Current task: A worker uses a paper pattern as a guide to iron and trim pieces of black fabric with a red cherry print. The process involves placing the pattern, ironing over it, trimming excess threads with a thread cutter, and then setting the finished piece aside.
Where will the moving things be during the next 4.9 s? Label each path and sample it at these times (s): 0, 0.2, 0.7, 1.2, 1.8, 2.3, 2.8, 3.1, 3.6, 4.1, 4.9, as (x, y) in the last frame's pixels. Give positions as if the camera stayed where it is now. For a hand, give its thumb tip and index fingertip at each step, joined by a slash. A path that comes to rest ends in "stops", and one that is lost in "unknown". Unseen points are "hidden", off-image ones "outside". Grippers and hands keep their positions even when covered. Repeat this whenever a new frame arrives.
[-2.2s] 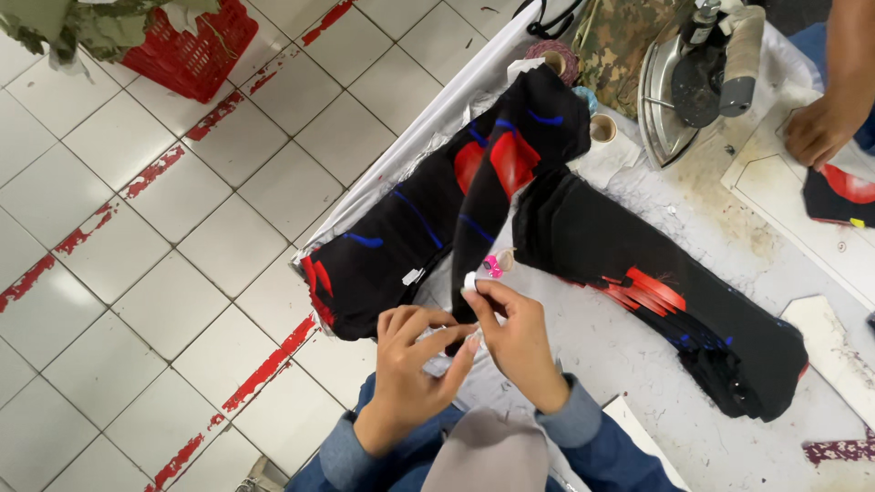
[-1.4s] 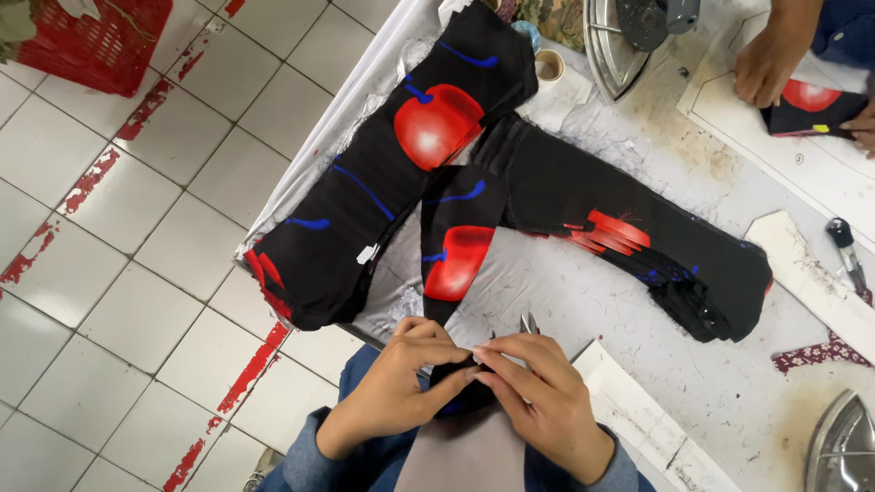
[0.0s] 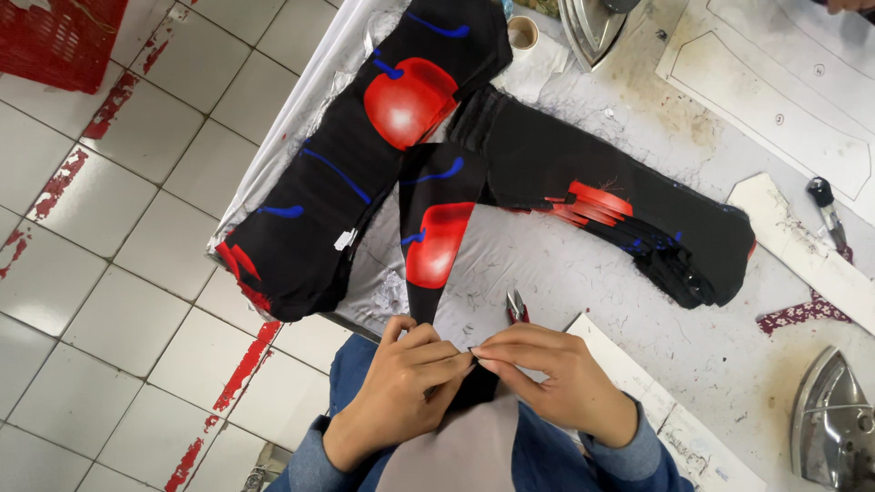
black cherry-print fabric piece: (425, 294) (428, 294) (432, 305) (426, 304) (419, 296) (359, 295) (213, 351) (144, 378) (493, 404) (679, 395) (713, 354)
white paper collar pattern: (663, 417) (663, 417) (663, 417) (663, 417) (663, 417) (663, 417) (663, 417) (663, 417) (688, 421) (699, 438) (634, 414)
small white sticker: hidden hidden (480, 351) (481, 345) (484, 354) (531, 310) hidden hidden hidden hidden hidden
left hand: (466, 366)/(468, 378) (470, 365)/(472, 377) (478, 369)/(491, 365) (476, 367)/(483, 365) (477, 386)/(436, 402) (378, 362)/(305, 364) unknown
right hand: (492, 370)/(475, 360) (486, 361)/(481, 360) (496, 380)/(481, 354) (489, 347)/(485, 353) (500, 356)/(495, 367) (538, 319)/(537, 319) (414, 316)/(411, 307) (607, 346)/(608, 334) (624, 388)/(657, 376) (629, 419)/(652, 390) (790, 464)/(795, 442)

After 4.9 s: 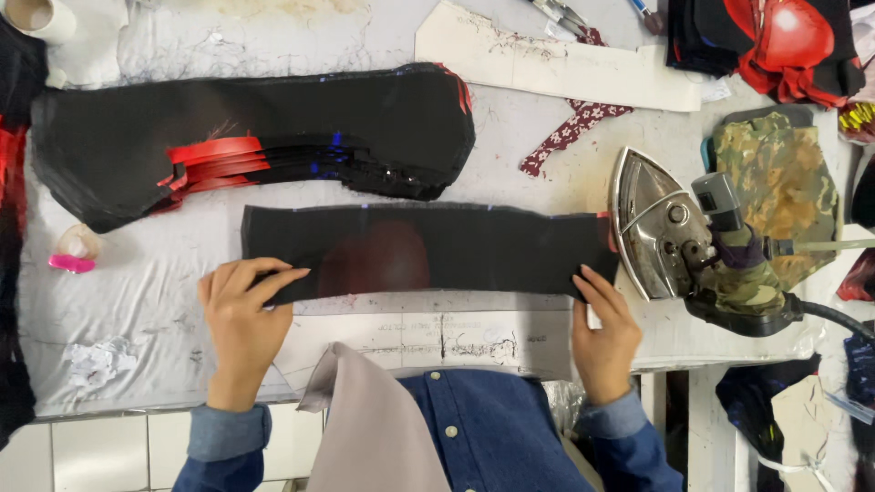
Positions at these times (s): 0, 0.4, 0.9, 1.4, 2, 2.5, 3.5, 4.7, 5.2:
white paper collar pattern: (431, 340) (431, 340) (431, 340) (440, 342) (432, 250) (428, 263) stops
left hand: (286, 291)/(302, 287) (269, 258)/(248, 262) (264, 249)/(253, 260) (307, 353)/(270, 343) (283, 258)/(266, 265) (330, 306)/(311, 284) (329, 285)/(323, 263) (291, 293)/(283, 275) (286, 293)/(278, 275)
right hand: (587, 311)/(575, 288) (593, 269)/(608, 272) (591, 260)/(598, 273) (559, 346)/(604, 348) (564, 268)/(579, 278) (562, 269)/(581, 286) (554, 311)/(557, 287) (549, 312)/(553, 291) (544, 314)/(547, 292)

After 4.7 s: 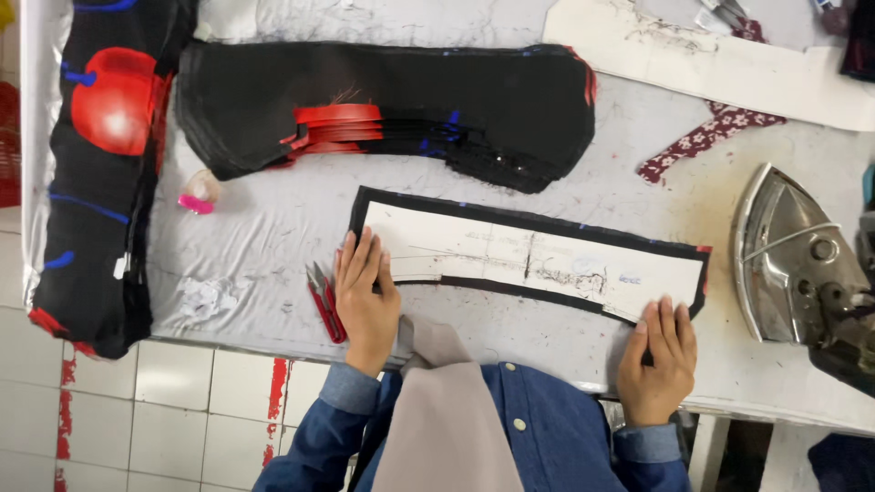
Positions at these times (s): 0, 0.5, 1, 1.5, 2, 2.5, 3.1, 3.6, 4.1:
red thread snips: (325, 303) (325, 303) (323, 297) (538, 355) (641, 353) (651, 370) (599, 331) (595, 330) (623, 368)
left hand: (385, 265)/(380, 246) (379, 264)/(375, 245) (349, 294)/(304, 279) (520, 348)/(526, 346) (556, 341)/(566, 294) (567, 328)/(579, 297) (585, 337)/(609, 302) (588, 331)/(611, 301) (575, 390)/(586, 381)
right hand: (647, 332)/(654, 310) (639, 332)/(646, 309) (652, 343)/(683, 316) (565, 374)/(535, 337) (647, 379)/(655, 329) (664, 368)/(621, 364) (615, 323)/(579, 349) (608, 320)/(581, 346) (642, 358)/(601, 366)

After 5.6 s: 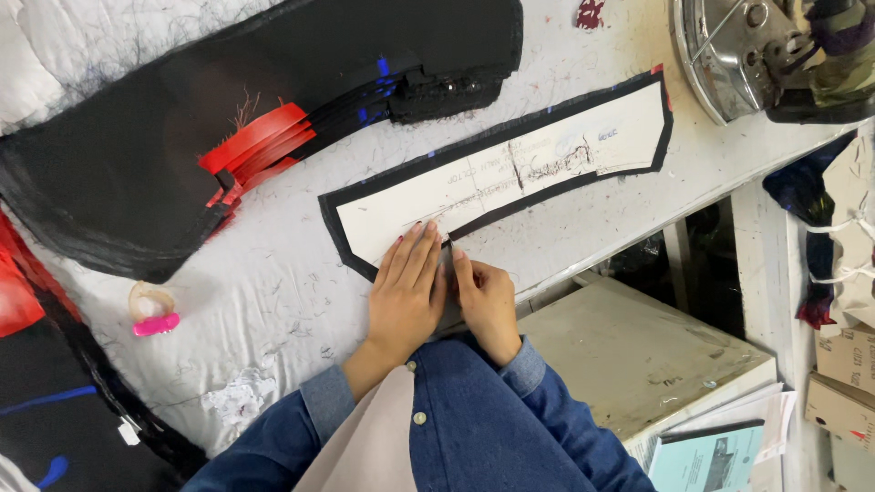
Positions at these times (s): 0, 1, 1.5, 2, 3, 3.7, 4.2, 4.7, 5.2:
red thread snips: (453, 271) (563, 248) (588, 213) (587, 213) (545, 264) stops
steam iron with camouflage-wrapped handle: (766, 55) (766, 55) (766, 55) (766, 55) (766, 55) (761, 49) (657, 179) (641, 182) (655, 200)
left hand: (443, 270)/(441, 241) (452, 271)/(453, 243) (558, 240)/(568, 207) (561, 235)/(566, 204) (575, 211)/(572, 186) (568, 180)/(551, 183) (559, 177)/(544, 184) (507, 221)/(480, 205) (496, 214)/(477, 209)
right hand: (461, 257)/(457, 295) (575, 232)/(556, 268) (611, 196)/(595, 234) (607, 197)/(594, 236) (604, 184)/(605, 179) (792, 20)/(809, 44) (657, 236)/(652, 192) (632, 226)/(628, 191) (639, 251)/(651, 211)

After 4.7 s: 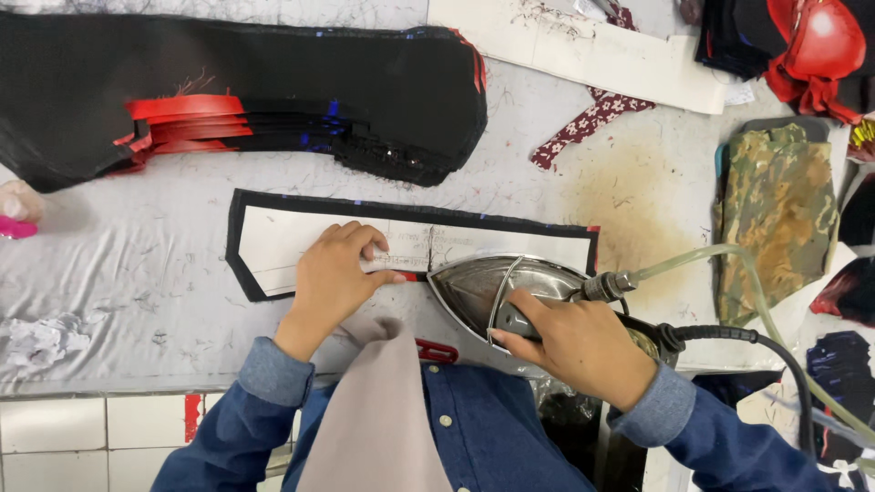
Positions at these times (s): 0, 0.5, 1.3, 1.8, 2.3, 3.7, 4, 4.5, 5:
black cherry-print fabric piece: (413, 246) (413, 246) (413, 246) (413, 246) (413, 246) (413, 246) (413, 246) (413, 240) (240, 53)
white paper collar pattern: (417, 246) (417, 246) (417, 246) (417, 246) (417, 246) (425, 227) (423, 342) (401, 296) (401, 296)
steam iron with camouflage-wrapped handle: (540, 312) (547, 335) (497, 295) (486, 312) (412, 284) (682, 249) stops
left hand: (402, 287)/(384, 261) (398, 278)/(382, 264) (350, 284)/(340, 287) (338, 283)/(333, 279) (243, 259)/(250, 246) (255, 292)/(231, 253) (234, 260)/(207, 233) (272, 239)/(245, 245) outside
right hand: (502, 343)/(518, 312) (504, 373)/(530, 340) (454, 336)/(477, 300) (446, 364)/(449, 324) (346, 328)/(355, 285) (530, 248)/(542, 258) (523, 348)/(508, 323) (554, 271)/(563, 273) (449, 93)/(488, 64)

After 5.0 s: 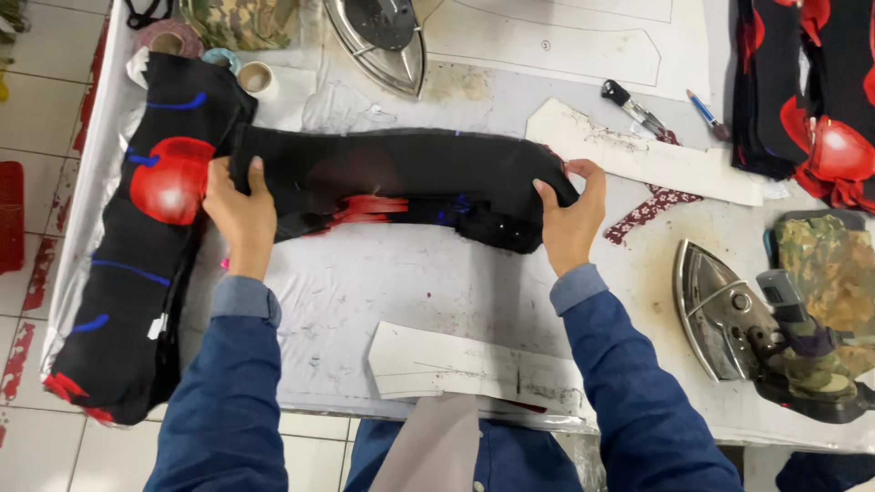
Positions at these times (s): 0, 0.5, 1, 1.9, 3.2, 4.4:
black cherry-print fabric piece: (148, 232) (148, 232) (175, 233) (129, 347) (173, 382) (189, 385)
small white sticker: (156, 328) (156, 328) (156, 328) (156, 446) (207, 400) (240, 386)
left hand: (254, 169)/(238, 170) (217, 345)/(213, 326) (141, 370)/(136, 366) (54, 488)/(98, 407) (163, 438)/(175, 442) (200, 427)/(205, 437)
right hand: (547, 190)/(577, 172) (336, 253)/(319, 242) (242, 272)/(220, 255) (105, 453)/(128, 465) (167, 411)/(156, 393) (192, 400)/(207, 413)

